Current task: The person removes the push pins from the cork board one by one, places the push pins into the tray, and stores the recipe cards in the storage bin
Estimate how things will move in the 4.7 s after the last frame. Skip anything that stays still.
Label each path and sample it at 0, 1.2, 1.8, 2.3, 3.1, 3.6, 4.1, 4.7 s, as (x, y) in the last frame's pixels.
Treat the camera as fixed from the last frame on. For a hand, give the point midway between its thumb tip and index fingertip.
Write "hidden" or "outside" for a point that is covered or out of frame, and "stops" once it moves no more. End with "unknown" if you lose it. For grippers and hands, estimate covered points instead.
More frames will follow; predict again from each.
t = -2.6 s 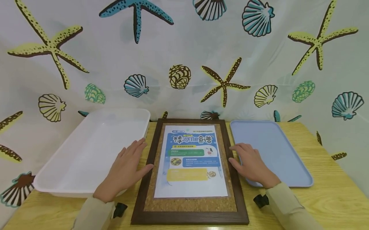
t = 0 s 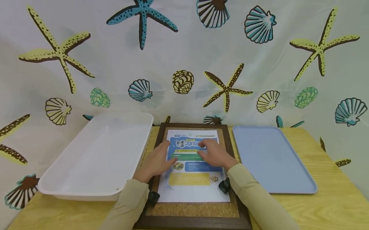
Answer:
left hand: (165, 145) (168, 143) (169, 141) (171, 142) stops
right hand: (187, 144) (182, 141) (181, 137) stops

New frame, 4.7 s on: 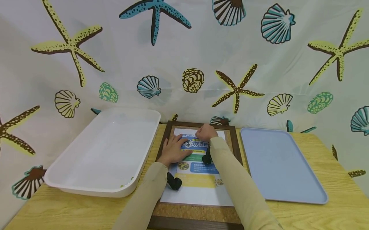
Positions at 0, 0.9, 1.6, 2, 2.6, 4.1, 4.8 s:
small pale green push pin: (197, 134) (197, 134) (196, 134) (197, 135) (198, 138) (222, 146) (240, 152)
right hand: (189, 134) (189, 133) (189, 134) (189, 134) (188, 137) (210, 143) (226, 148)

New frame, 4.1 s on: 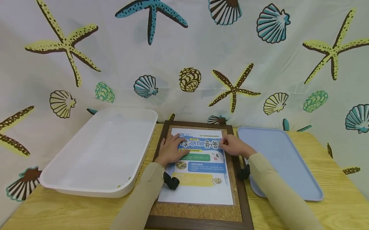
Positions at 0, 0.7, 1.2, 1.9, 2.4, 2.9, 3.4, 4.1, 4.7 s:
small pale green push pin: (220, 145) (237, 151) (245, 154) (253, 156) stops
right hand: (208, 143) (223, 147) (230, 151) (237, 153) (238, 154) (240, 152) (235, 147) (217, 148) (211, 152)

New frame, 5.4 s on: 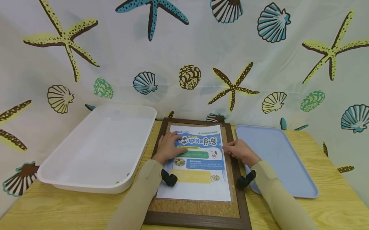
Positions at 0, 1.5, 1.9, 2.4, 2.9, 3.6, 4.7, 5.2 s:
stack of printed recipe cards: (194, 160) (201, 148) (202, 151) (200, 150) (188, 143) (144, 137) (108, 138) (109, 142)
left hand: (175, 140) (164, 135) (165, 137) (164, 133) (153, 128) (113, 124) (79, 123) unknown
right hand: (212, 146) (212, 137) (213, 139) (213, 138) (205, 133) (166, 129) (134, 137) (135, 131)

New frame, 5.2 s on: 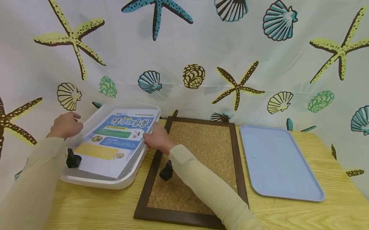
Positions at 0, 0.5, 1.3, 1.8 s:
right hand: (139, 129) (144, 128) (152, 129) (161, 135)

